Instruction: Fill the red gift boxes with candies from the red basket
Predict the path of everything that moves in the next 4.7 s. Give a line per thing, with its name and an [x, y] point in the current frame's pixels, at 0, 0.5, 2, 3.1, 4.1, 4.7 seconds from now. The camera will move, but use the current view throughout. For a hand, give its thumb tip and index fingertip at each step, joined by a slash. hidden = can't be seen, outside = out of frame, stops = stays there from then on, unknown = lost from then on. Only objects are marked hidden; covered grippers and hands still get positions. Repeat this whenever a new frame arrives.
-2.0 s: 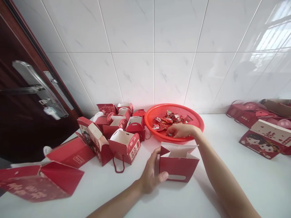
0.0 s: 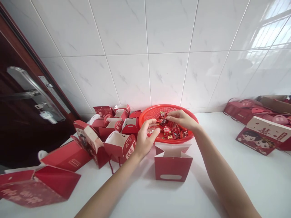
handful of red wrapped candies: [163, 116] [161, 118] [153, 116] [156, 117] [157, 119] [158, 119]
left hand: [159, 129]/[157, 122] [162, 121]/[159, 119] [158, 115]/[155, 117] [157, 116]/[155, 114] stops
right hand: [164, 118]/[170, 125] [161, 119]/[164, 125] [162, 117]/[162, 116] [165, 121]/[160, 119] [175, 133]/[169, 132] [172, 124]/[172, 124]

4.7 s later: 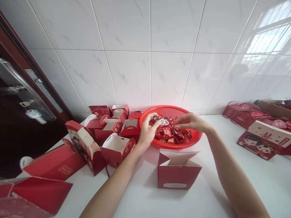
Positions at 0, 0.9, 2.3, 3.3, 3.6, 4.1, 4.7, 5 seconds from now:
right hand: [176, 127]/[175, 127] [173, 123]/[165, 122] [168, 120]/[170, 118] [168, 116]/[170, 116] [173, 128]/[172, 127] [182, 146]/[174, 145] [171, 130]/[175, 135] [174, 123]/[176, 127]

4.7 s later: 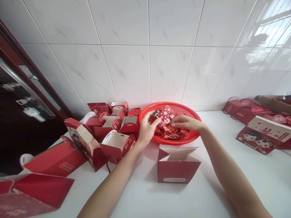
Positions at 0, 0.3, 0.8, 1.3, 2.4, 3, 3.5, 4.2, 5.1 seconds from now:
right hand: [170, 126]/[174, 131] [173, 119]/[176, 123] [174, 116]/[175, 116] [165, 120]/[165, 122] [164, 120]/[168, 116] [168, 110]/[170, 111] [170, 112]/[168, 109] [167, 119]/[167, 108] [169, 119]/[168, 106]

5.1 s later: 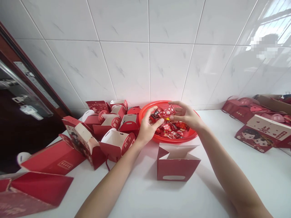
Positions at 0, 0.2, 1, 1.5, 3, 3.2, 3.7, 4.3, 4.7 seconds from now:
handful of red wrapped candies: [165, 114] [165, 114] [165, 114] [166, 115] [175, 112] [178, 113] [178, 118] [191, 127] [185, 138]
left hand: [163, 119]/[158, 108] [163, 119]/[161, 110] [163, 119]/[162, 112] [163, 118]/[162, 112] [166, 118]/[165, 104] [167, 118]/[168, 106] [165, 119]/[170, 108] [169, 148]/[171, 155] [173, 156]/[173, 150]
right hand: [169, 118]/[168, 105] [169, 118]/[168, 106] [169, 118]/[167, 103] [169, 119]/[166, 103] [180, 116]/[180, 103] [185, 119]/[183, 103] [185, 125]/[182, 108] [205, 130]/[201, 112] [193, 140]/[191, 128]

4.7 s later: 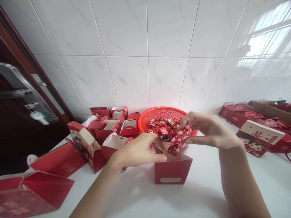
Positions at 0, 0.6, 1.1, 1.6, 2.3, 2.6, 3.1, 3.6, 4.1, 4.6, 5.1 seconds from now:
red gift box with oval window: [172, 167] [173, 167] [172, 167] [173, 167] [172, 167] [172, 166] [171, 162] [170, 158] [165, 149] stops
handful of red wrapped candies: [177, 140] [175, 148] [173, 152] [172, 153] [172, 155] [171, 163] [170, 176] [170, 171] [165, 164] stops
left hand: [168, 157]/[168, 152] [168, 164]/[168, 147] [168, 165]/[168, 145] [169, 164]/[167, 144] [169, 164]/[168, 142] [169, 164]/[168, 143] [166, 146]/[168, 147] [160, 144]/[167, 132] [156, 122]/[157, 118] [153, 119]/[154, 117] [154, 121]/[154, 120]
right hand: [184, 141]/[183, 131] [180, 148]/[174, 143] [178, 152]/[176, 149] [176, 154]/[173, 149] [175, 155]/[169, 148] [177, 151]/[170, 148] [182, 156]/[180, 140] [180, 139]/[185, 140] [176, 123]/[175, 121] [175, 122]/[172, 117] [174, 123]/[172, 120]

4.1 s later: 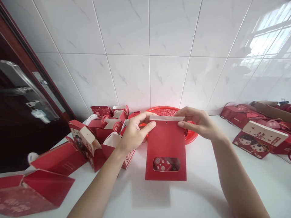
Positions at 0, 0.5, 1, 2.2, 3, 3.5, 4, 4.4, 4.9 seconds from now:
red gift box with oval window: [166, 149] [167, 149] [165, 150] [165, 144] [170, 146] [198, 114] [248, 136] [243, 139] [243, 138]
handful of red wrapped candies: [165, 165] [166, 163] [165, 164] [165, 158] [171, 159] [193, 124] hidden hidden hidden
left hand: [158, 122]/[158, 118] [154, 119]/[155, 116] [155, 121]/[155, 120] [161, 123]/[161, 123] [163, 120]/[160, 129] [169, 134]/[168, 141] [167, 135]/[167, 142] stops
right hand: [178, 123]/[176, 121] [177, 122]/[174, 117] [176, 123]/[174, 120] [173, 123]/[174, 129] [176, 124]/[175, 127] [216, 99]/[217, 101] [262, 128]/[265, 127] [253, 135]/[261, 131] [245, 136]/[264, 129]

